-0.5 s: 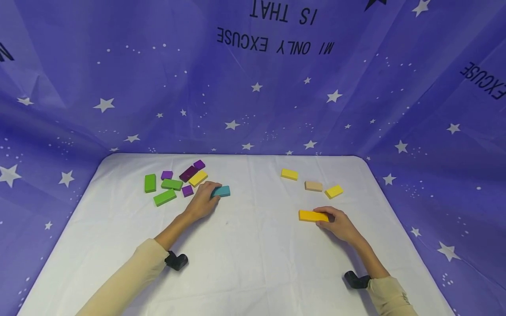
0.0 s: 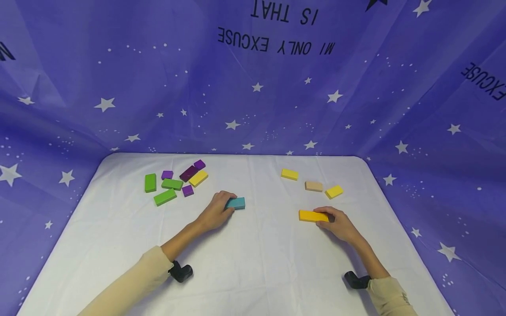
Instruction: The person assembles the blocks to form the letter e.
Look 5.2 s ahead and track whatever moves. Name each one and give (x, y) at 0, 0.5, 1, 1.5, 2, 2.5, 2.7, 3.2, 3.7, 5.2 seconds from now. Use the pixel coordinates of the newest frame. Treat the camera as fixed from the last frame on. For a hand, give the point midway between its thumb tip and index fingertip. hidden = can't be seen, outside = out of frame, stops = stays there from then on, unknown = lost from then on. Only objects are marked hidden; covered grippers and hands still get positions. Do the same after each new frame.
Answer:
long orange block: (314, 216) (313, 217) (304, 215) (283, 210) (269, 211) stops
left hand: (233, 204) (239, 211) (239, 211) (239, 211) (239, 210) (239, 211) (239, 211) (239, 211) (241, 211) (241, 224)
right hand: (315, 218) (314, 218) (304, 216) (283, 212) (269, 212) (265, 212) (265, 212) (264, 212) (264, 212) (280, 191)

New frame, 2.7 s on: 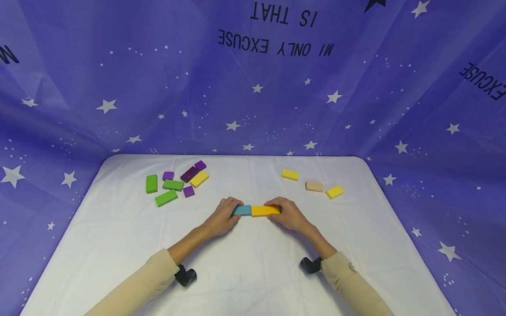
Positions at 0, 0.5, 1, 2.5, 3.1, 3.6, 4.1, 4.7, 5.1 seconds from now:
yellow block: (290, 175) (290, 175) (290, 175) (290, 175) (290, 175) (290, 176) (282, 178) (276, 190) (274, 193)
left hand: (240, 211) (240, 211) (241, 211) (242, 224) (242, 224) unknown
right hand: (265, 212) (265, 212) (265, 212) (280, 191) (293, 175) (292, 178) (285, 180) (278, 193) (276, 197)

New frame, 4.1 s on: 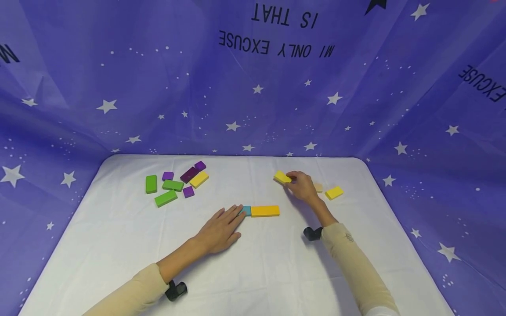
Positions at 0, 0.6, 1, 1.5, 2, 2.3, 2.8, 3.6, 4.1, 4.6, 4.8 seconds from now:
yellow block: (282, 178) (276, 190) (274, 194) stops
right hand: (285, 180) (278, 193) (276, 198) (276, 200) (276, 200) (276, 200) (277, 200) (305, 189) (316, 188) stops

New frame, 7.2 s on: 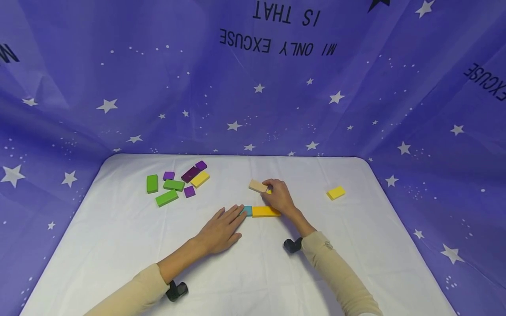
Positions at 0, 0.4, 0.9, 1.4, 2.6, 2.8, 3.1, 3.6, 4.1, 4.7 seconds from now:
yellow block: (336, 193) (336, 193) (336, 193) (336, 193) (336, 193) (336, 193) (336, 193) (336, 194) (335, 193) (325, 188)
right hand: (261, 189) (262, 190) (263, 190) (262, 189) (316, 184) (328, 184) (335, 186) (339, 191) (336, 193) (327, 188)

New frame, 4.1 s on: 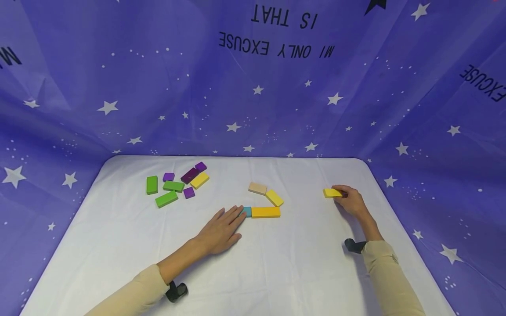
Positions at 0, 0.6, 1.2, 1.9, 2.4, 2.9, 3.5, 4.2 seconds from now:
yellow block: (333, 193) (323, 188) (302, 179) (265, 173) (247, 177) (242, 182) (239, 185) (239, 186)
right hand: (335, 193) (325, 189) (302, 180) (266, 173) (246, 178) (241, 182) stops

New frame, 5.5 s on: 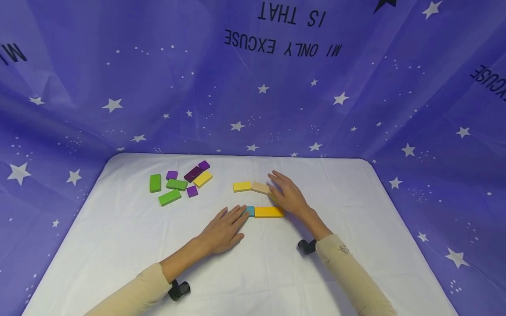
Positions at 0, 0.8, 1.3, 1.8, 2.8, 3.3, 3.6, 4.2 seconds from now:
green block: (169, 197) (169, 197) (169, 197) (169, 197) (169, 197) (172, 196) (187, 189) (220, 192)
right hand: (268, 181) (276, 198) (275, 202) (275, 203) unknown

